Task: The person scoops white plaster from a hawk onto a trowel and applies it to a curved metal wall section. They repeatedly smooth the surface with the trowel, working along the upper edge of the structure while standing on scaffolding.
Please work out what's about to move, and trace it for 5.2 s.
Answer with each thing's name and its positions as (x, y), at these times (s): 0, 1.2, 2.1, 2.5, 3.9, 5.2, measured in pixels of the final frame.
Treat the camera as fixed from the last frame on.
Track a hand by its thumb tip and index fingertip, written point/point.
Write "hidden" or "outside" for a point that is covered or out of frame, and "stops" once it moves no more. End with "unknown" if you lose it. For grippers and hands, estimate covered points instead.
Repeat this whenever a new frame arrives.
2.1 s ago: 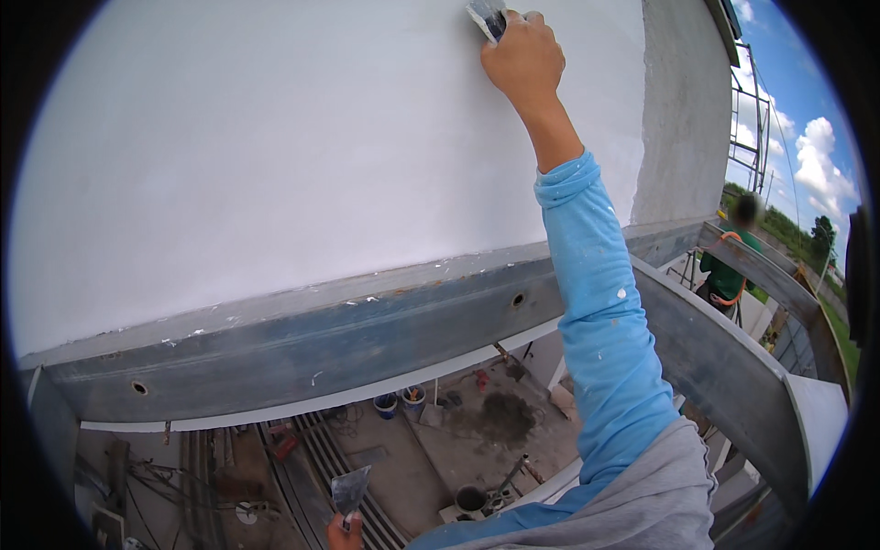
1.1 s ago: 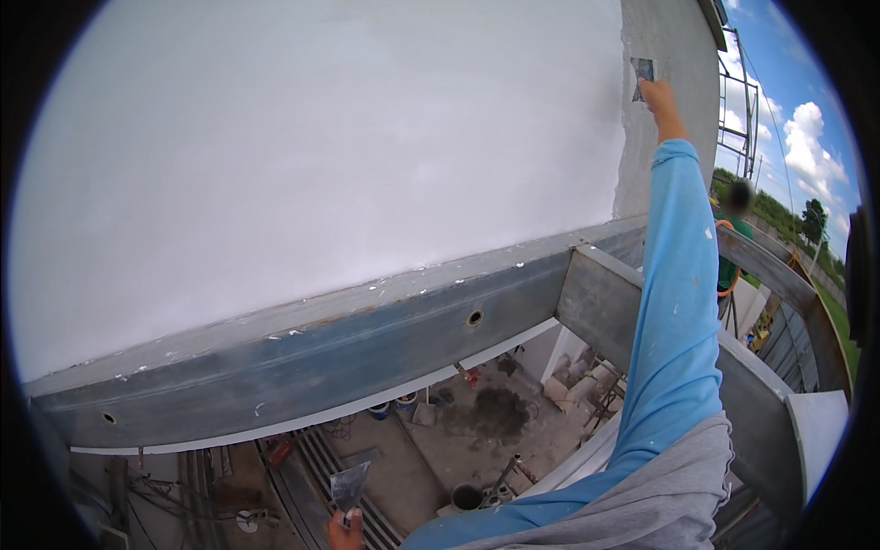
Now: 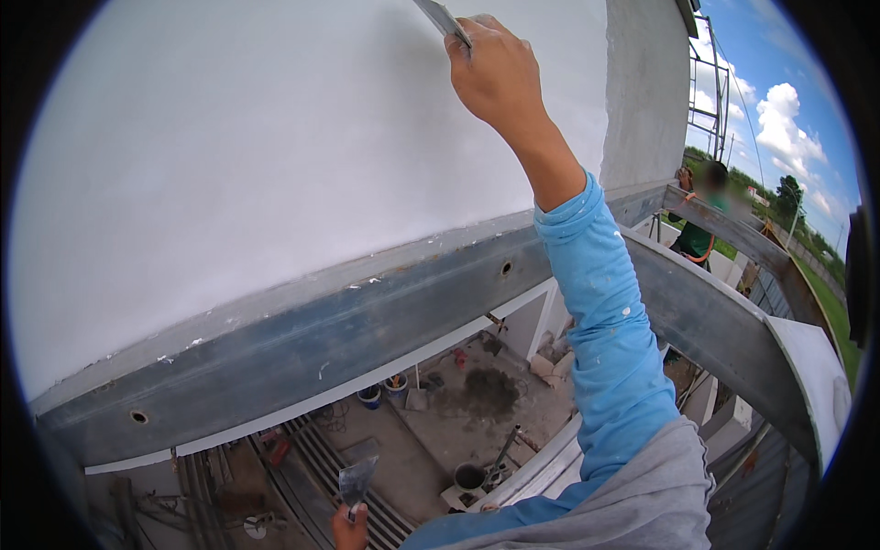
rectangular metal putty knife: (444, 19) (593, 26) outside (630, 49) (406, 17) (583, 20)
wide metal putty knife: (356, 481) (390, 451) (352, 480) (373, 468) (379, 468) (392, 452)
left hand: (362, 506)/(362, 509) (403, 473)/(402, 485) (365, 506)/(366, 513) (386, 491)/(384, 502) (388, 495)/(387, 497) (409, 474)/(403, 483)
right hand: (459, 39)/(459, 18) (588, 21)/(598, 27) outside (627, 51)/(632, 57) (440, 34)/(441, 13) (576, 9)/(589, 18)

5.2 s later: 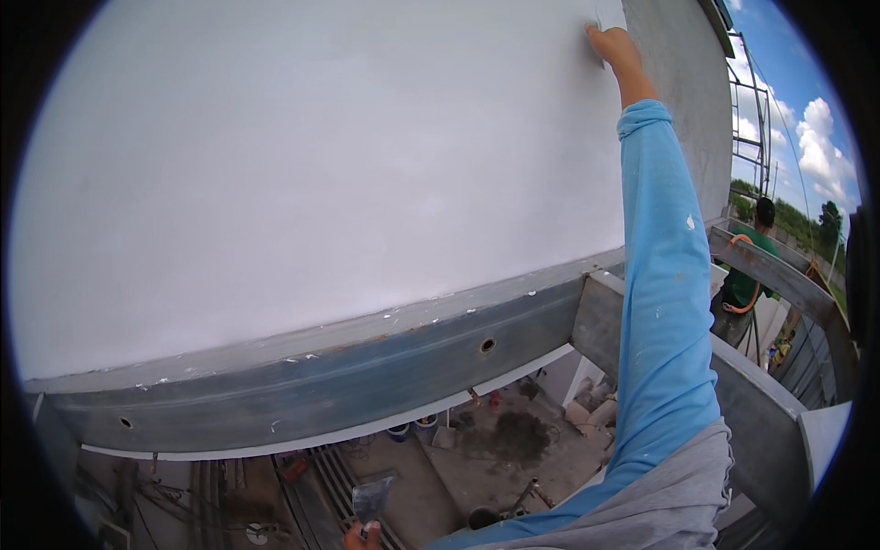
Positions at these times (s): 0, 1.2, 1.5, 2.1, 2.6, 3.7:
rectangular metal putty knife: (598, 39) (647, 44) (647, 80) (563, 36) (369, 49) (625, 131)
wide metal putty knife: (369, 500) (347, 517) (358, 506) (350, 509) (370, 518) (371, 521)
left hand: (379, 525)/(375, 531) (354, 541)/outside (366, 530)/(364, 532) (354, 534)/(355, 538) (368, 543)/(367, 543) (373, 543)/(373, 546)
right hand: (587, 25)/(606, 36) (642, 48)/(647, 56) (642, 81)/(649, 94) (562, 58)/(572, 50) (399, 65)/(402, 39) (622, 146)/(625, 141)

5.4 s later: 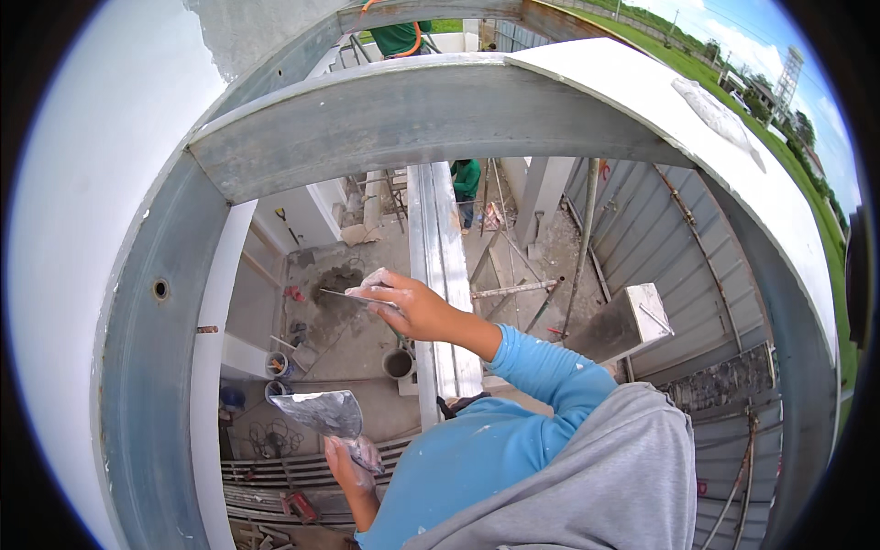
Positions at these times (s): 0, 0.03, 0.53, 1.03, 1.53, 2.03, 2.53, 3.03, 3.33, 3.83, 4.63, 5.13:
rectangular metal putty knife: (357, 297) (362, 287) (620, 187) (772, 137) (771, 115) (796, 126) (686, 286) (496, 395) (578, 332) (741, 120) outside hidden
wide metal putty knife: (327, 414) (327, 410) (391, 392) (406, 405) (396, 406) (403, 405) (508, 367) (467, 411) (446, 416) (450, 397) (390, 423) (317, 452)
left hand: (329, 435)/(339, 420) (331, 433)/(342, 419) (375, 411)/(395, 402) (384, 424)/(406, 421) (381, 429)/(401, 431) (390, 428)/(410, 432) (473, 412)/(500, 365) (423, 434)/(449, 417) (419, 444)/(445, 429) (429, 424)/(439, 433) (381, 452)/(395, 451) (348, 481)/(323, 467)
right hand: (375, 308)/(353, 293) (383, 300)/(362, 283) (756, 74)/outside (775, 145)/(761, 129) (783, 128)/(775, 108) (811, 133)/(807, 106) (723, 326)/(696, 257) (528, 387)/(479, 412) (622, 318)/(566, 327) (760, 125)/(747, 101) unknown

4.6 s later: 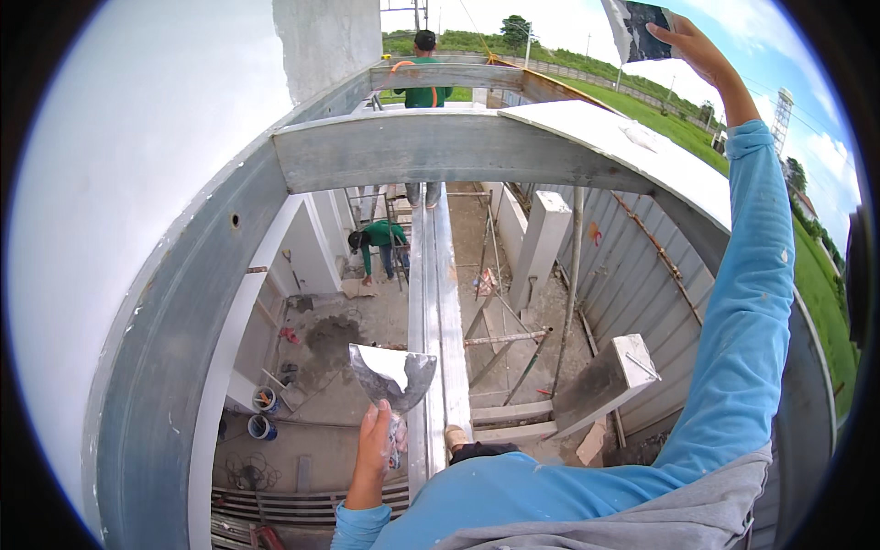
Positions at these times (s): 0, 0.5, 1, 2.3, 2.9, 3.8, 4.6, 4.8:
rectangular metal putty knife: (641, 30) outside outside outside hidden hidden (180, 156) (226, 35)
wide metal putty knife: (393, 377) (323, 399) (297, 387) (295, 393) (298, 446) (254, 480) (240, 499) (221, 454)
left hand: (382, 401)/(394, 409) (347, 430)/(324, 417) (325, 395)/(311, 404) (323, 404)/(314, 411) (331, 455)/(321, 459) (300, 488)/(273, 484) (280, 498)/(259, 495) (259, 464)/(239, 464)
right hand: (653, 29)/(653, 18) outside outside outside unknown

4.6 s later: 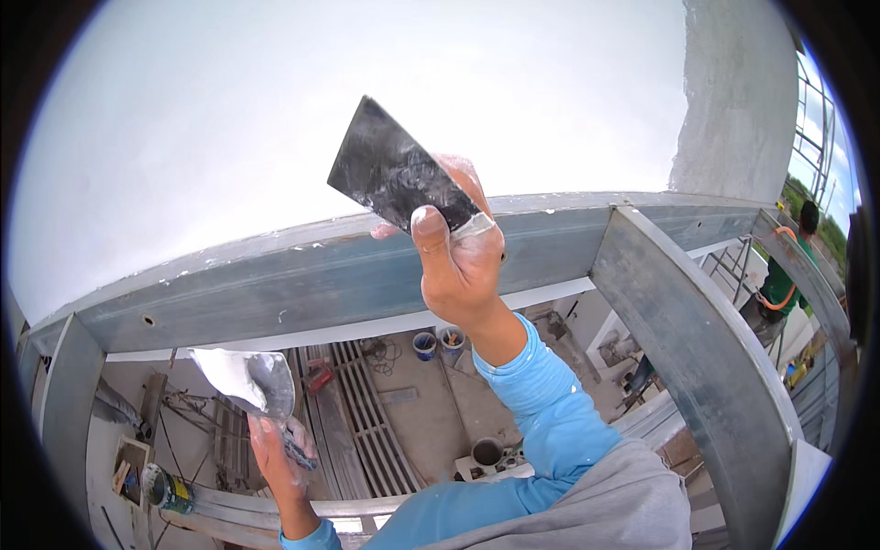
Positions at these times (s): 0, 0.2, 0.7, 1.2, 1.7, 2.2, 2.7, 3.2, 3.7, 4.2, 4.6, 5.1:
rectangular metal putty knife: (399, 175) (585, 41) outside outside outside outside outside outside outside outside outside outside
wide metal putty knife: (254, 382) (293, 356) (332, 378) (342, 381) (319, 390) (324, 398) (353, 393) (355, 386) (343, 399) (351, 395) (325, 407) (314, 413)
left hand: (263, 416)/(270, 394) (293, 391)/(297, 370) (341, 408)/(345, 412) (353, 411)/(354, 416) (330, 420)/(334, 422) (334, 423)/(339, 429) (363, 421)/(368, 426) (360, 418)/(366, 422) (355, 423)/(360, 428) (357, 425)/(364, 428) (334, 436)/(340, 441) (326, 443)/(329, 446)
right hand: (414, 217)/(397, 171) outside outside outside outside unknown

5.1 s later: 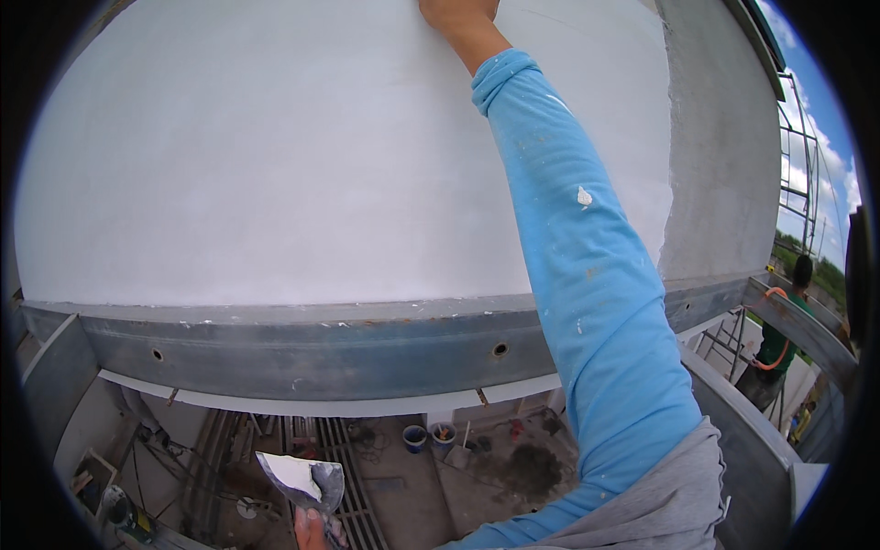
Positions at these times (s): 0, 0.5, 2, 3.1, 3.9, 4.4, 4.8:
rectangular metal putty knife: (668, 44) (677, 38) hidden hidden (675, 78) (655, 83) hidden
wide metal putty knife: (305, 483) (325, 483) (309, 489) (317, 484) (321, 483) (338, 482) (321, 485)
left hand: (314, 512)/(318, 515) (331, 510)/(337, 515) (316, 515)/(322, 520) (327, 510)/(333, 513) (327, 510)/(332, 515) (343, 508)/(349, 515) (326, 511)/(332, 514)
right hand: outside (676, 36)/(677, 40) outside (541, 10)/(561, 7) (674, 65)/(680, 78) (644, 69)/(659, 80) (496, 23)/(529, 20)

